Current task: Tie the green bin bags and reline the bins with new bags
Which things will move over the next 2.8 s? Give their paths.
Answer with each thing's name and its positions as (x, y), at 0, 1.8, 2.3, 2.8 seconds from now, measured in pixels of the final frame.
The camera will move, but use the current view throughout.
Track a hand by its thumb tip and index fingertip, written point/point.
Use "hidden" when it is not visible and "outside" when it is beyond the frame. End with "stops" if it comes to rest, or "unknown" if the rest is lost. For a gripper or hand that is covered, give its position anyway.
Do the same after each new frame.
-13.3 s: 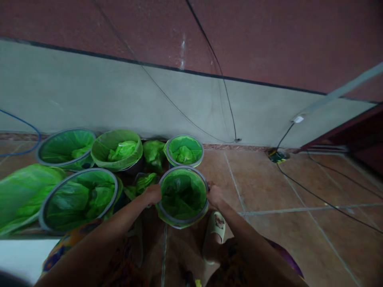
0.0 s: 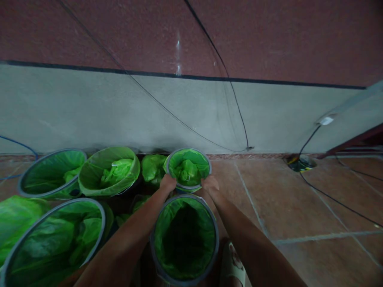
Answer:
blue plastic bin: (188, 175) (239, 219) (237, 220) (178, 254)
filled green drawstring bag: (188, 169) (243, 213) (242, 215) (178, 247)
grey bin rim ring: (188, 169) (245, 213) (243, 215) (178, 249)
left hand: (174, 178)/(172, 179) (178, 242)/(180, 234) (171, 256)/(176, 244) (158, 225)/(157, 219)

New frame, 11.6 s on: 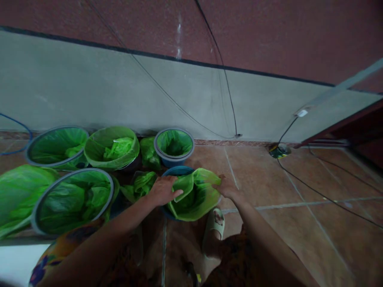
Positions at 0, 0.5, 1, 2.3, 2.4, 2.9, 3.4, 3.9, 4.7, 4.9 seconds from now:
filled green drawstring bag: (193, 195) (191, 196) (187, 194) (181, 194) (181, 194) (181, 192) (180, 195) (182, 190) (181, 196) (181, 196)
left hand: (180, 192)/(177, 181) (171, 189)/(173, 190) (170, 178)/(171, 183) (192, 170)/(187, 183) (192, 170)/(187, 182) (188, 173)/(189, 175) (184, 175)/(188, 176) (171, 172)/(169, 179) (190, 176)/(190, 182) (187, 173)/(187, 180)

